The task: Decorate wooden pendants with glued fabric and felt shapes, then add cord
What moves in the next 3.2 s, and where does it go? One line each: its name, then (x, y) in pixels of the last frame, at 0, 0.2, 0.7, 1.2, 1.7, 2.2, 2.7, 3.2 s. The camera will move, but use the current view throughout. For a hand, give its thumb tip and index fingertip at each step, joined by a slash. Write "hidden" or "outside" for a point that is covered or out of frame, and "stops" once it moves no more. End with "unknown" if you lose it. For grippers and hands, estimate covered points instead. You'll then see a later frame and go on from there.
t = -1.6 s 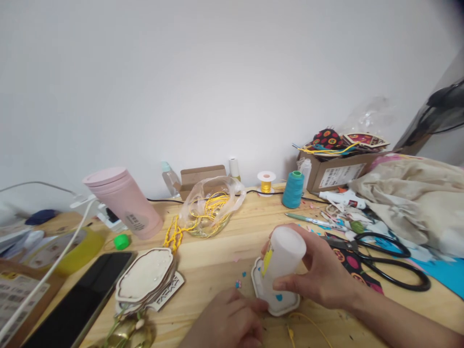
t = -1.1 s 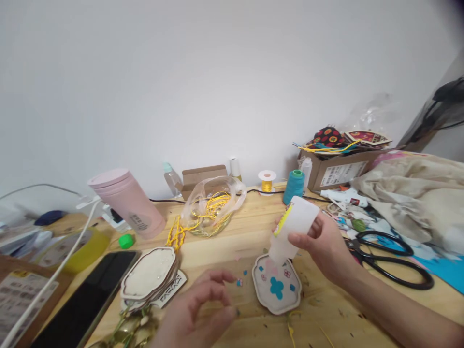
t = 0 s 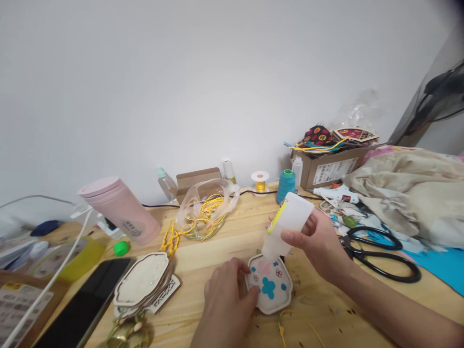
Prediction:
glue bottle with yellow label: (286, 226) (288, 223) (289, 220) (298, 214) (290, 222) (277, 221) (281, 214) (268, 213)
left hand: (251, 284)/(250, 275) (250, 280)/(251, 275) (255, 321)/(257, 289) (198, 244)/(199, 240) (202, 222)/(206, 249) (218, 228)/(223, 231) (212, 227)/(219, 243) (210, 229)/(214, 236)
right hand: (281, 232)/(283, 206) (283, 229)/(285, 203) (286, 225)/(287, 201) (298, 194)/(283, 200) (286, 204)/(271, 209) (283, 213)/(275, 199) (284, 205)/(266, 208) (272, 200)/(263, 213)

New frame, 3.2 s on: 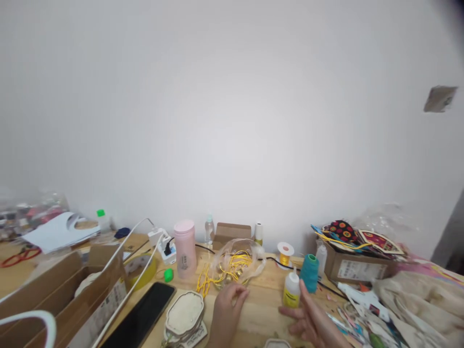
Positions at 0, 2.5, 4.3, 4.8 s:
glue bottle with yellow label: (291, 291) (291, 291) (308, 314) (299, 317)
left hand: (247, 287)/(247, 294) (240, 265)/(234, 268) unknown
right hand: (299, 280)/(288, 289) (313, 289)/(311, 287) (301, 317)/(304, 302) (288, 329)/(293, 301)

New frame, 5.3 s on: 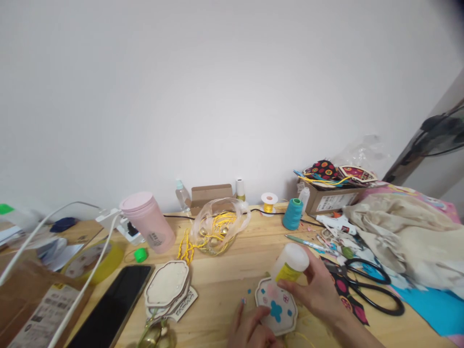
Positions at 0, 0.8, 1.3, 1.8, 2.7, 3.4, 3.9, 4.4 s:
glue bottle with yellow label: (289, 266) (288, 266) (286, 268) (302, 252) (324, 253) (328, 251) (331, 250) (326, 250)
right hand: (278, 279)/(283, 249) (278, 278)/(282, 248) (277, 280)/(280, 248) (291, 260)/(299, 243) (310, 264)/(317, 235) (315, 259)/(320, 243) (319, 257)/(322, 240) (315, 253)/(319, 238)

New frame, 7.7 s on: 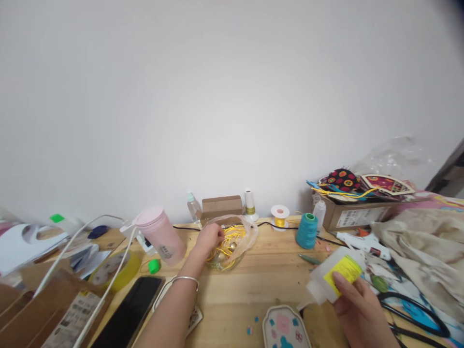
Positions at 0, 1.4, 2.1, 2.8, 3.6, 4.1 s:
glue bottle with yellow label: (335, 276) (300, 320) (297, 323) (298, 324) (323, 299) (329, 298)
left hand: (226, 238)/(224, 235) outside outside outside outside/(288, 347) outside/(287, 338)
right hand: (330, 273)/(333, 268) (292, 339)/(290, 291) (291, 347)/(288, 295) outside/(288, 296) (311, 315)/(320, 287) (317, 314)/(325, 287)

